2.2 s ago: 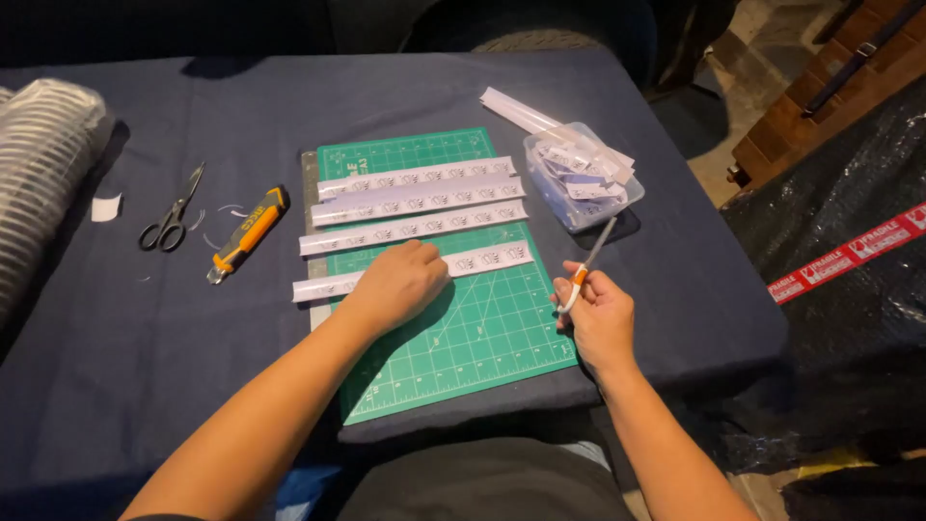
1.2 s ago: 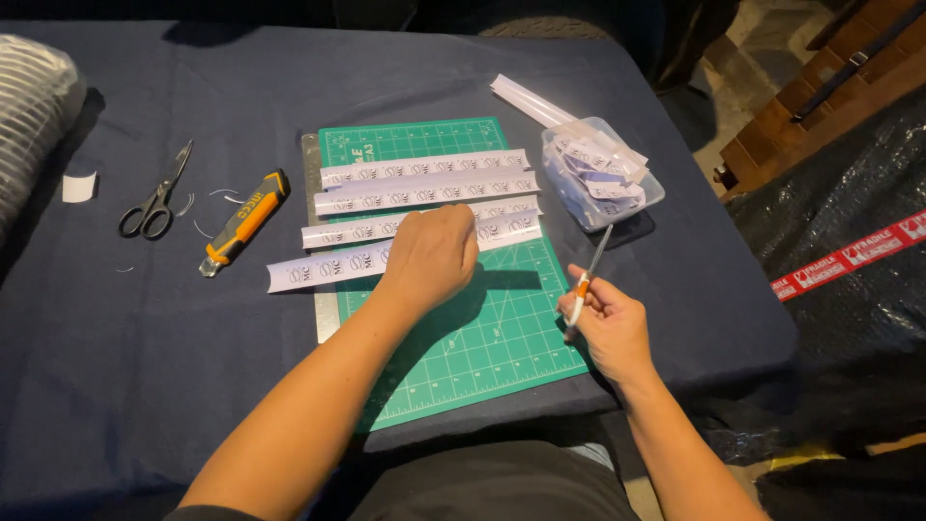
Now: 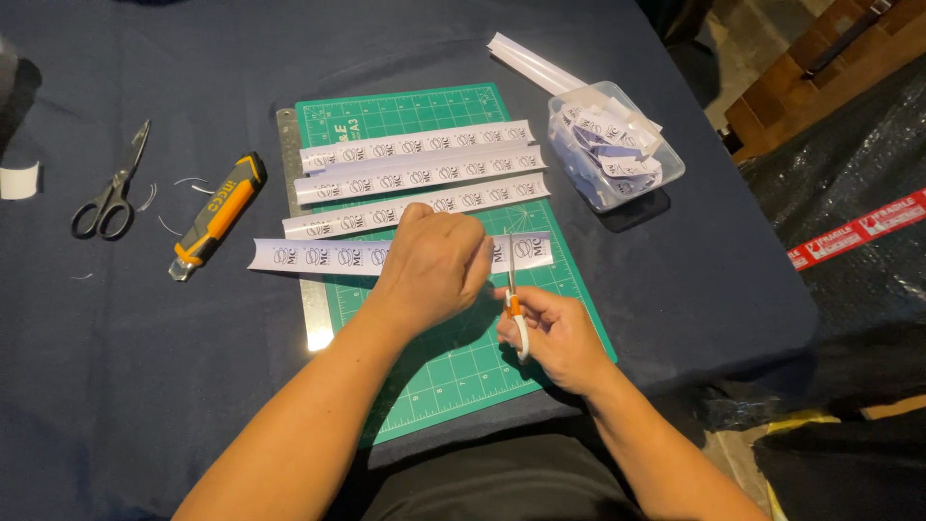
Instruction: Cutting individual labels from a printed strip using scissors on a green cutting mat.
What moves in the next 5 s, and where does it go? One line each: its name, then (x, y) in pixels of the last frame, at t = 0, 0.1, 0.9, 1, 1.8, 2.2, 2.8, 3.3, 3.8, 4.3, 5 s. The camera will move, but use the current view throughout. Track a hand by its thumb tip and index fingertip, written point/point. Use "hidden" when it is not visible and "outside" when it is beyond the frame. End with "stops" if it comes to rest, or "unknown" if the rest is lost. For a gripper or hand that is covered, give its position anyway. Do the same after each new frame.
white and orange scissors: (514, 300) (513, 300) (512, 306) (512, 306) (511, 306) (510, 305) (510, 306) (535, 286) (561, 271) (526, 298) (514, 306)
printed label strip: (401, 256) (400, 256) (405, 261) (405, 261) (405, 260) (403, 260) (403, 259) (389, 263) (410, 259) (396, 249) (418, 262)
left hand: (488, 237)/(468, 259) (490, 240)/(471, 260) (491, 244)/(499, 252) (491, 243)/(498, 252) (490, 242)/(496, 254) (491, 242)/(499, 253) (488, 241)/(496, 253) (501, 258)/(492, 273) (491, 252)/(473, 262) (472, 224)/(462, 243) (499, 246)/(483, 267)
right hand: (499, 324)/(493, 296) (499, 327)/(493, 296) (495, 332)/(489, 299) (495, 332)/(489, 299) (495, 332)/(491, 303) (494, 331)/(493, 306) (494, 329)/(493, 307) (508, 307)/(508, 287) (535, 286)/(536, 272) (506, 313)/(502, 299) (496, 327)/(492, 305)

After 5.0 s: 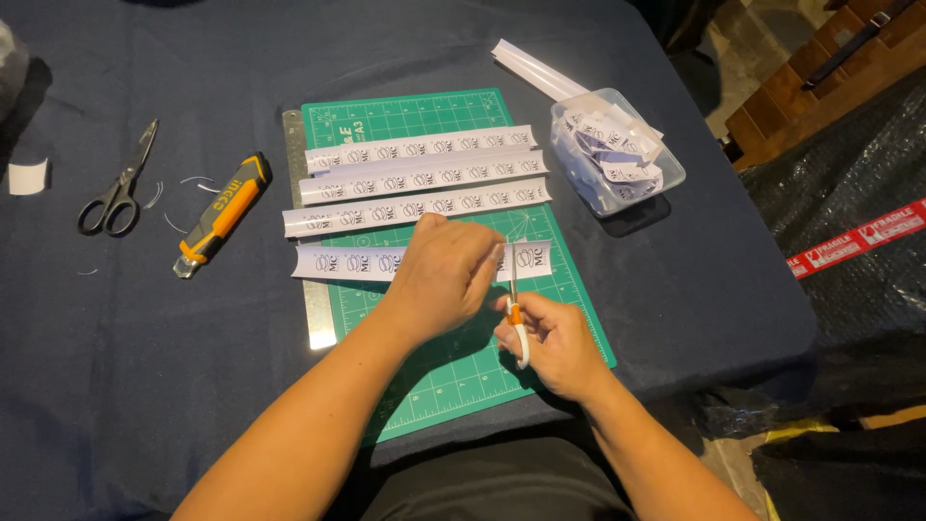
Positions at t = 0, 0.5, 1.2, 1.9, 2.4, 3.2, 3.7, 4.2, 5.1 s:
white and orange scissors: (515, 308) (515, 308) (513, 309) (514, 308) (574, 277) (517, 308) stops
printed label strip: (421, 263) (421, 263) (421, 264) (400, 265) (437, 272) (439, 262) (442, 262) (442, 262) (421, 264)
left hand: (501, 249)/(485, 269) (501, 247)/(488, 267) (494, 243)/(499, 254) (494, 244)/(495, 256) (501, 267)/(487, 274) (496, 248)/(480, 263) stops
right hand: (497, 329)/(493, 307) (495, 331)/(492, 308) (495, 330)/(495, 311) (495, 328)/(495, 311) (541, 282)/(556, 262) (498, 328)/(494, 309) stops

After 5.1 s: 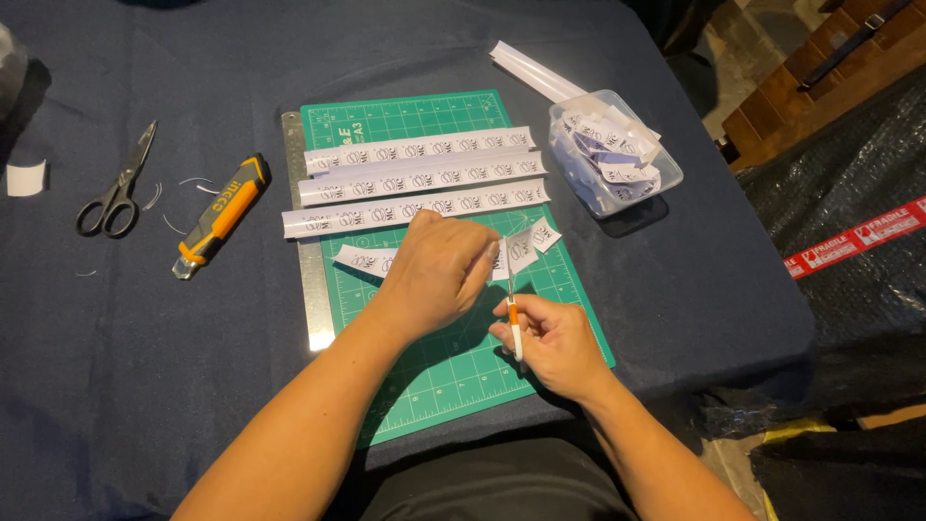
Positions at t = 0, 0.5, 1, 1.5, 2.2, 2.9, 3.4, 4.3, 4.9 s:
white and orange scissors: (512, 308) (553, 283) (543, 291) (515, 308) (515, 311) (513, 310) (511, 310) (578, 275) (516, 309)
printed label strip: (421, 265) (434, 278) (425, 249) (439, 262) (456, 267) (455, 266) (452, 266) (469, 270) (476, 262)
left hand: (495, 246)/(485, 263) (519, 279)/(503, 284) (466, 230)/(457, 241) (481, 248)/(473, 255) (493, 258)/(485, 264) (489, 252)/(480, 265) (486, 251)/(478, 265) (498, 266)/(486, 269) (495, 253)/(476, 268)
right hand: (497, 329)/(498, 314) (517, 299)/(531, 273) (521, 307)/(517, 291) (494, 330)/(493, 308) (496, 331)/(491, 313) (494, 331)/(493, 314) (494, 330)/(494, 315) (544, 280)/(556, 262) (497, 330)/(494, 311)

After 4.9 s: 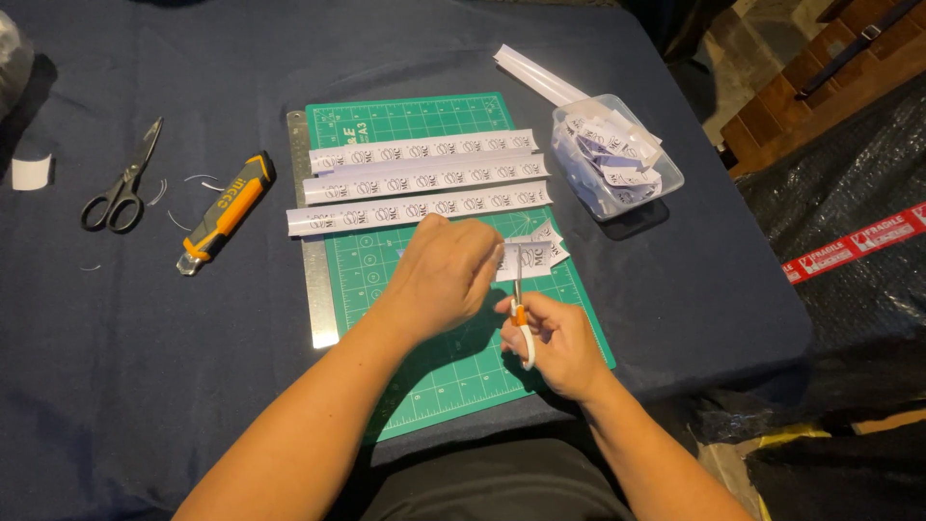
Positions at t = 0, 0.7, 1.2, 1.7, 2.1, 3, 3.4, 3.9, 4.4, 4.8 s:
white and orange scissors: (519, 310) (517, 310) (514, 310) (514, 310) (514, 310) (549, 288) (514, 308) stops
printed label strip: (480, 262) (487, 262) (487, 262) (486, 262) (481, 265) (493, 250) (498, 259) stops
left hand: (500, 253)/(480, 268) (501, 252)/(489, 266) (502, 250)/(493, 262) (499, 250)/(490, 261) (499, 249)/(491, 261) (483, 241)/(470, 253) (490, 254)/(481, 260) stops
right hand: (500, 330)/(497, 311) (496, 333)/(496, 311) (496, 330)/(496, 310) (495, 329)/(496, 312) (495, 330)/(495, 314) (534, 297)/(525, 285) (495, 331)/(493, 307) stops

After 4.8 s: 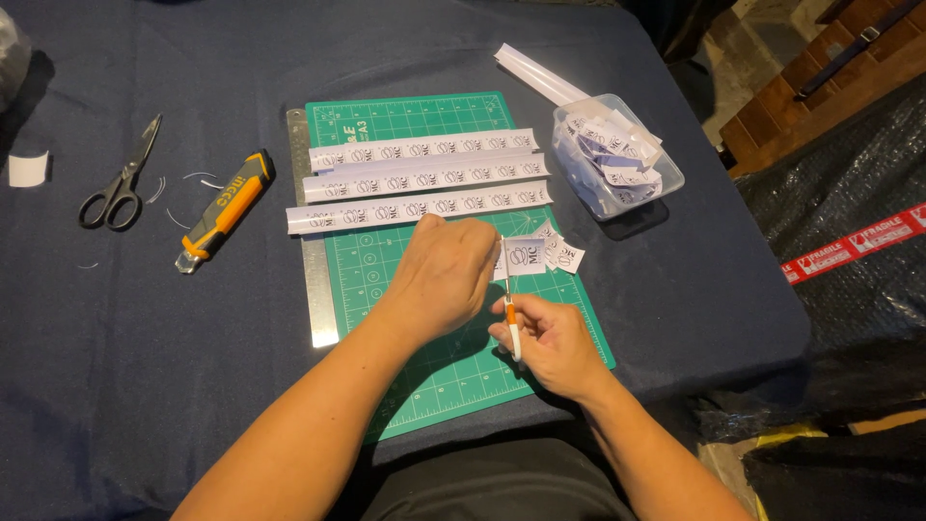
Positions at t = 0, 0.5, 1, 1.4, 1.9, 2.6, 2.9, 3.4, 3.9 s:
white and orange scissors: (509, 308) (510, 309) (558, 283) (558, 282) (516, 312) (510, 313) stops
printed label strip: (499, 260) (493, 264) (519, 284) (504, 257) (502, 261) (501, 263) (501, 263) (500, 262) (486, 264)
left hand: (491, 250)/(483, 263) (490, 247)/(481, 264) (512, 276)/(503, 287) (494, 253)/(484, 257) (495, 256)/(476, 268) stops
right hand: (493, 329)/(492, 311) (492, 328)/(492, 312) (526, 295)/(540, 271) (538, 293)/(533, 277) (498, 333)/(495, 307) (494, 338)/(491, 316) stops

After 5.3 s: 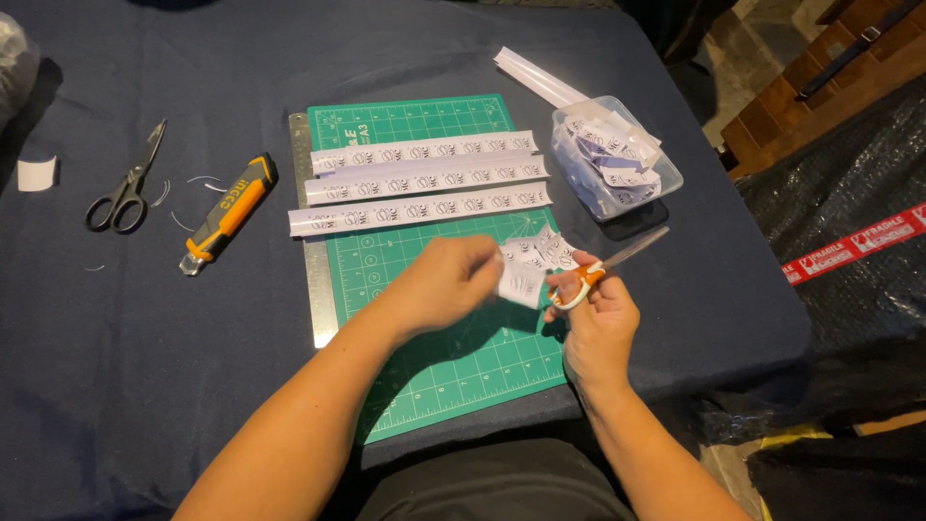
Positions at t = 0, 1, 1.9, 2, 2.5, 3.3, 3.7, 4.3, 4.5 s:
white and orange scissors: (592, 272) (535, 294) (524, 300) stops
printed label strip: (519, 282) (501, 245) (502, 254) stops
left hand: (497, 264)/(496, 283) (492, 241)/(501, 235) (505, 264)/(514, 233) (504, 263)/(512, 232) (505, 263)/(512, 229) (505, 262)/(511, 230) (506, 262)/(511, 228) (502, 270)/(503, 238) (500, 269)/(499, 241)
right hand: (565, 275)/(576, 255) (507, 311)/(510, 290) (504, 316)/(503, 297) stops

